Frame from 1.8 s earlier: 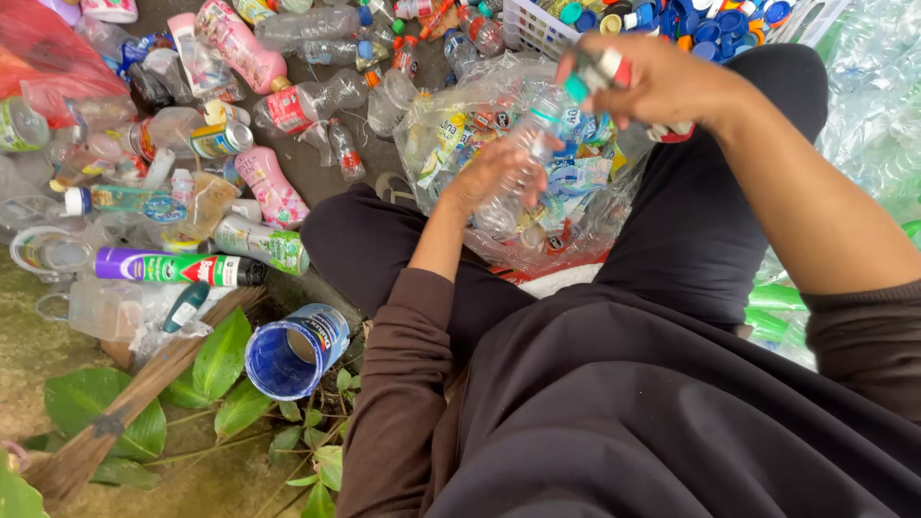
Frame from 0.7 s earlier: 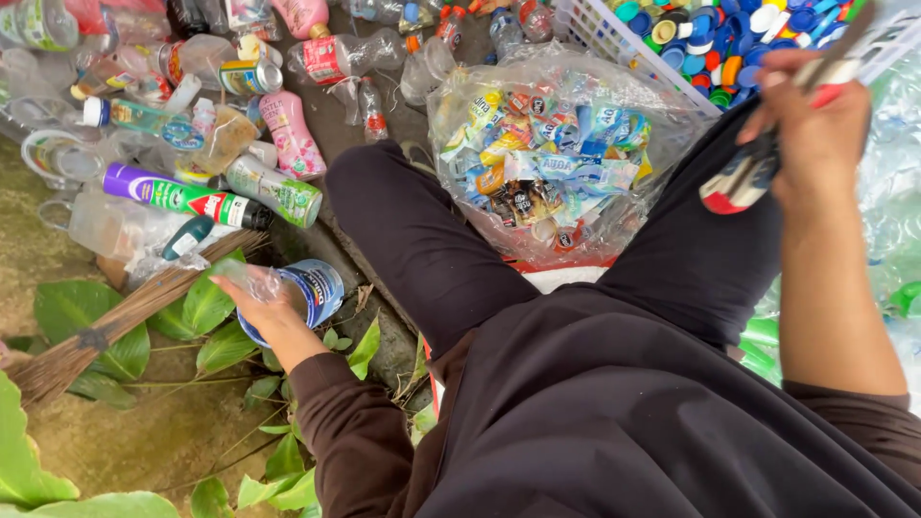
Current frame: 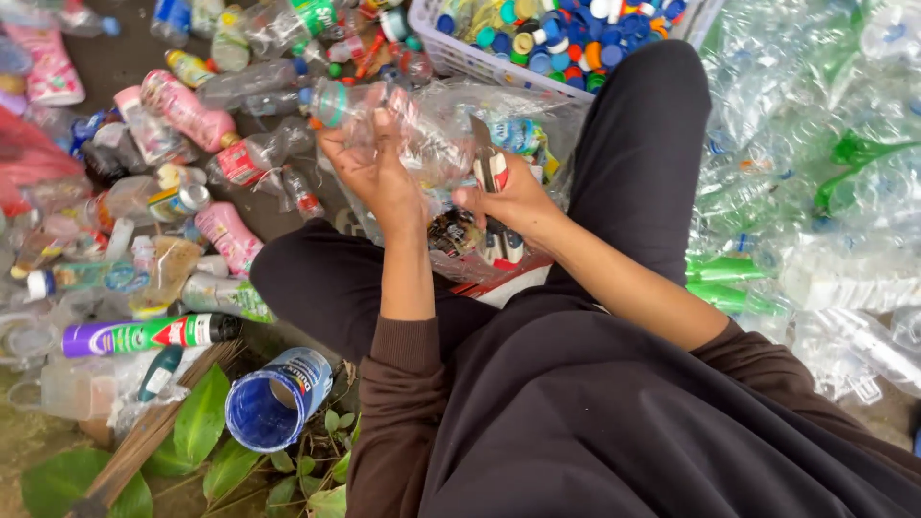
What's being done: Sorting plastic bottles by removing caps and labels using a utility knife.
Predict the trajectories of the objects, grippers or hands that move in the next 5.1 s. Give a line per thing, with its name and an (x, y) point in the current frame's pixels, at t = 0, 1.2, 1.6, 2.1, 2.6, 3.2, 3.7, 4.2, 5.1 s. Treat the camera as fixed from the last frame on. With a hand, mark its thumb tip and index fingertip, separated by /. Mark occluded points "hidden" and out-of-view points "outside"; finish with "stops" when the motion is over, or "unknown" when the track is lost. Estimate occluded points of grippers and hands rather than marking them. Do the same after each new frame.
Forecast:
red, white and black utility knife: (494, 194) (494, 136) (868, 219) (805, 198) outside (534, 28) (466, 115) (467, 198) (474, 213)
clear bottle with teal neck ring: (400, 129) (404, 124) (864, 155) hidden hidden hidden hidden hidden hidden
clear Cleo bottle with orange-red neck: hidden hidden hidden hidden (411, 81) (399, 68) (366, 103) (408, 148) (411, 141)
orange-red bottle cap: hidden hidden hidden hidden hidden hidden (327, 44) (371, 99) (380, 92)
red and black Cleo label: hidden hidden hidden hidden hidden hidden (385, 141) (429, 171) (432, 169)
left hand: (383, 110)/(357, 134) (366, 76)/(380, 130) (352, 79)/(343, 64) (327, 124)/(328, 121) (396, 87)/(392, 95) (414, 70)/(402, 91) (408, 129)/(366, 99) (405, 142)/(402, 129) (404, 137)/(414, 132)
right hand: (456, 197)/(463, 180) (451, 133)/(456, 122) (891, 174)/(913, 185) (809, 163)/(842, 159) outside (503, 33)/outside (446, 100)/(445, 78) (472, 215)/(469, 193) (481, 233)/(489, 221)

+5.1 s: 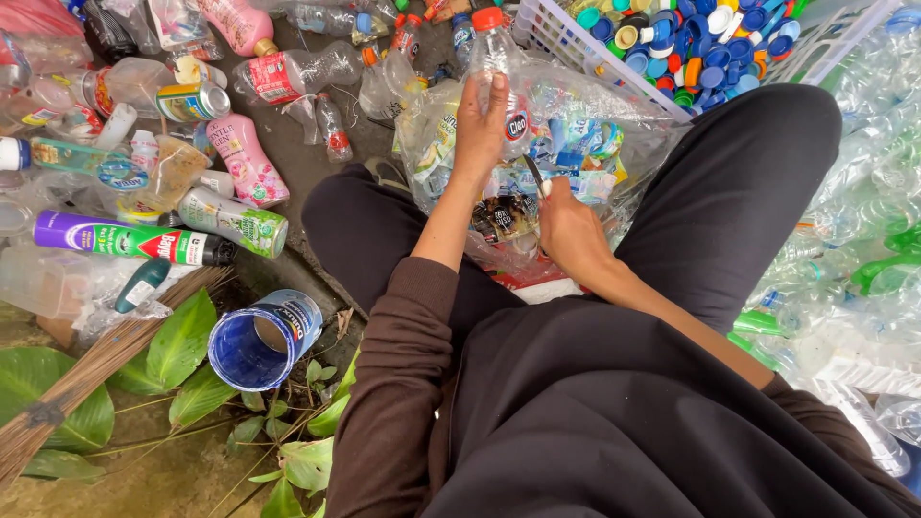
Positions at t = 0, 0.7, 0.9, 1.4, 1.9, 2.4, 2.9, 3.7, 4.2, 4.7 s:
red, white and black utility knife: (543, 186) (547, 193) (562, 177) (577, 126) (590, 158) (648, 102) (633, 76) (651, 110) (589, 115) (622, 109)
clear Cleo bottle with orange-red neck: (499, 86) (497, 88) (500, 90) (521, 96) (498, 85) (536, 95) (559, 111) (558, 124) (550, 122) (572, 116)
orange-red bottle cap: (488, 19) (485, 17) (486, 17) (518, 24) (464, 16) (562, 37) (610, 82) (609, 71) hidden hidden
red and black Cleo label: (514, 125) (516, 124) (517, 125) (533, 135) (554, 189) hidden hidden hidden hidden hidden
left hand: (500, 81)/(504, 78) (498, 80)/(506, 77) (498, 80)/(505, 72) (542, 102)/(527, 89) (504, 73)/(499, 72) (566, 108)/(543, 91) (583, 151)/(555, 138) (564, 116)/(569, 117) (559, 117)/(546, 139) (599, 149)/(557, 120)
right hand: (543, 209)/(555, 199) (548, 215)/(557, 202) (547, 194)/(565, 185) (554, 134)/(570, 140) (570, 170)/(582, 175) (614, 91)/(612, 81) (602, 87)/(615, 96) (610, 77)/(607, 82) (556, 121)/(559, 122) (590, 109)/(593, 101)

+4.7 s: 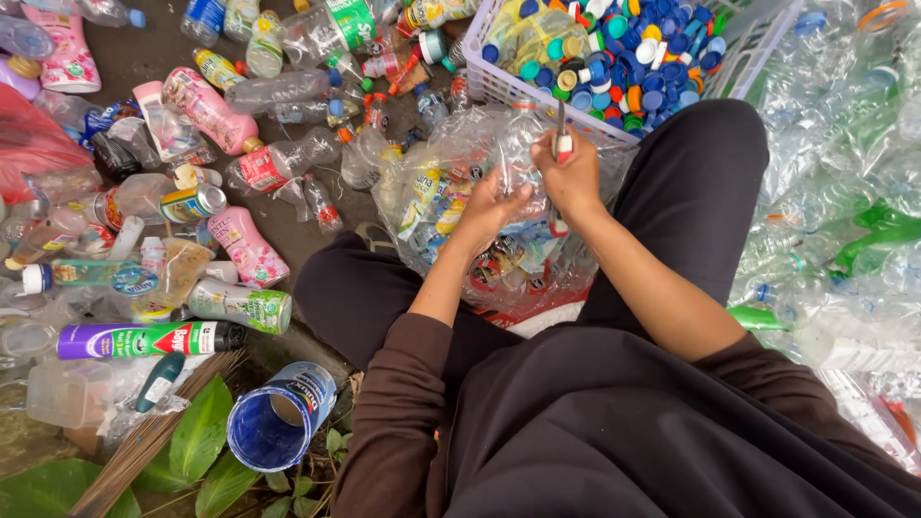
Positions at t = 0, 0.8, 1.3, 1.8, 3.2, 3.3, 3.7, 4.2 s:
red, white and black utility knife: (561, 148) (547, 175) (649, 112) (754, 47) (498, 190) (499, 180) (500, 200) (500, 195)
clear Cleo bottle with orange-red neck: (520, 161) (507, 146) hidden hidden hidden hidden hidden hidden
clear water bottle with blue neck: (432, 109) (432, 109) (432, 109) (432, 109) (467, 179) (471, 174) (467, 168) (469, 164)
blue bottle cap: (422, 91) (422, 91) (422, 91) (422, 91) (451, 117) (456, 107) (453, 98) (455, 95)
left hand: (546, 186)/(509, 166) (493, 154)/(511, 185) (355, 96)/(360, 106) (432, 116)/(425, 129) (448, 159)/(449, 151) (451, 154)/(447, 143) (452, 147)/(444, 135) (453, 152)/(454, 132)
right hand: (533, 153)/(534, 146) (523, 183)/(525, 180) unknown

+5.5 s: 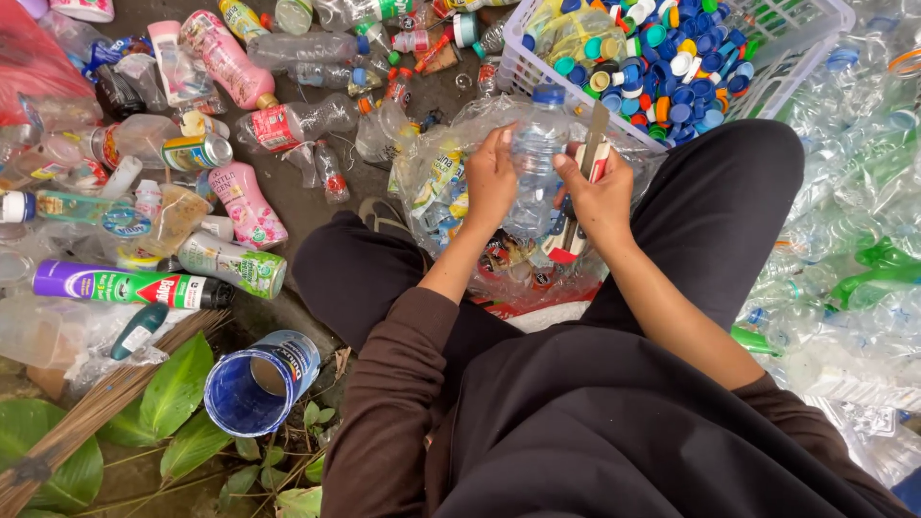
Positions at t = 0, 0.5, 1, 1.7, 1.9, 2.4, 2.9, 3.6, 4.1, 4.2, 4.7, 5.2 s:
red, white and black utility knife: (583, 187) (577, 189) (598, 201) (586, 233) (603, 186) (597, 140) (590, 149) (680, 88) (661, 162) (669, 163) (671, 168) (560, 237)
clear water bottle with blue neck: (535, 165) (534, 180) (543, 204) (494, 167) (516, 165) (543, 175) (521, 223) (306, 224) (252, 414) (240, 428) (226, 427) (433, 216)
blue bottle cap: (548, 95) (544, 129) (553, 134) (496, 115) (534, 136) (566, 150) (559, 167) hidden hidden hidden hidden hidden
blue and white bottle label: (515, 158) (506, 155) (499, 170) hidden hidden hidden hidden hidden hidden hidden hidden hidden
left hand: (508, 135)/(526, 127) (496, 140)/(510, 149) (504, 155)/(531, 180) (533, 156)/(489, 136) (544, 182)/(508, 140) (560, 205)/(542, 156) (547, 228)/(557, 190) (302, 230)/(269, 162) (213, 430)/(240, 402) (220, 437)/(234, 403) (181, 440)/(193, 415) (431, 187)/(402, 192)
right hand: (558, 157)/(570, 154) (536, 195)/(559, 153) (570, 190)/(578, 185) (548, 217)/(550, 212) (572, 171)/(575, 173) (565, 147)/(593, 166) (565, 174)/(585, 175) (665, 57)/(674, 14) (658, 102)/(647, 112) (670, 102)/(658, 124) (681, 112)/(661, 115) (523, 255)/(510, 212)

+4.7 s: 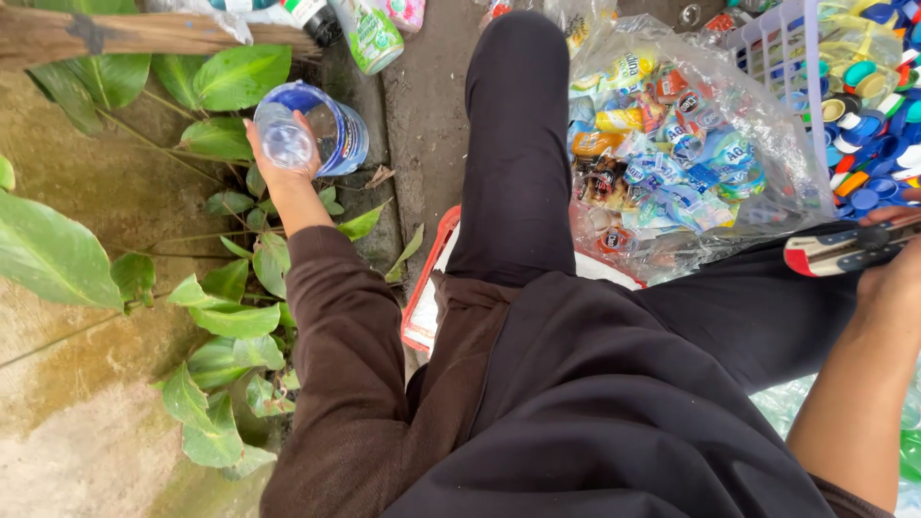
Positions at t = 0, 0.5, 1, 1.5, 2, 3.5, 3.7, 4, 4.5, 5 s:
red, white and black utility knife: (856, 248) (763, 211) (768, 256) (773, 234) (785, 211) outside outside (836, 446) outside outside
clear water bottle with blue neck: (286, 141) (690, 85) (820, 146) (766, 146) (732, 167) outside hidden hidden hidden hidden
left hand: (246, 118)/(265, 108) (729, 47)/(690, 31) (765, 193)/(772, 171) (754, 165)/(757, 123) (765, 146)/(749, 124) outside outside outside outside outside
right hand: outside/(908, 192) (711, 199)/(739, 150) (774, 202)/(791, 210) (748, 195)/(753, 213) (738, 198)/(757, 192) outside (877, 490)/(883, 517) (813, 420)/(828, 454) outside outside

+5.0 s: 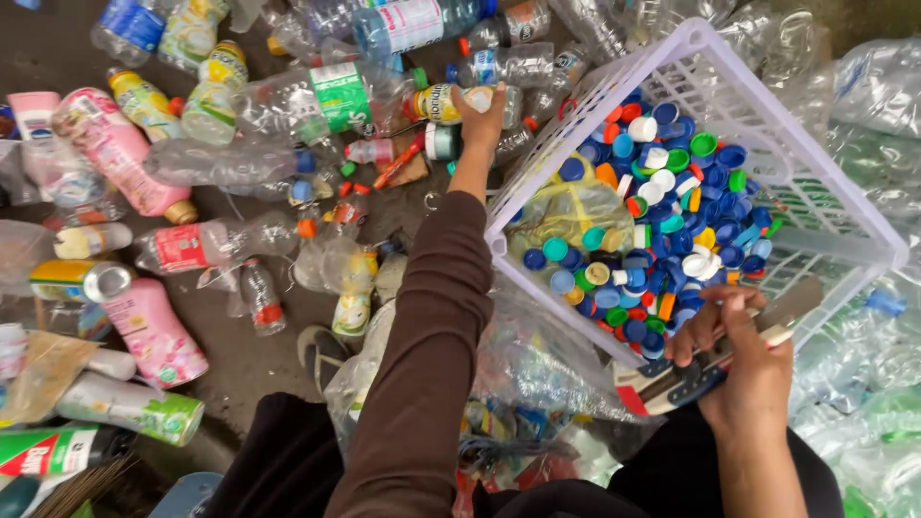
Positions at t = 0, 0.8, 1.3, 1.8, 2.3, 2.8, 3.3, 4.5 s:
red, white and black utility knife: (712, 357) (617, 376) outside outside outside outside outside outside
yellow-labelled Floridina bottle: (463, 104) (393, 517) outside outside outside outside outside outside
left hand: (500, 89)/(456, 86) (468, 352)/(387, 263) (473, 515)/(453, 437) (448, 497)/(445, 430) (437, 500)/(447, 446) outside/(428, 464) outside/(410, 485) outside/(395, 486)
right hand: (738, 296)/(716, 298) (626, 322)/(624, 315) (508, 513)/(523, 481) outside outside outside outside outside

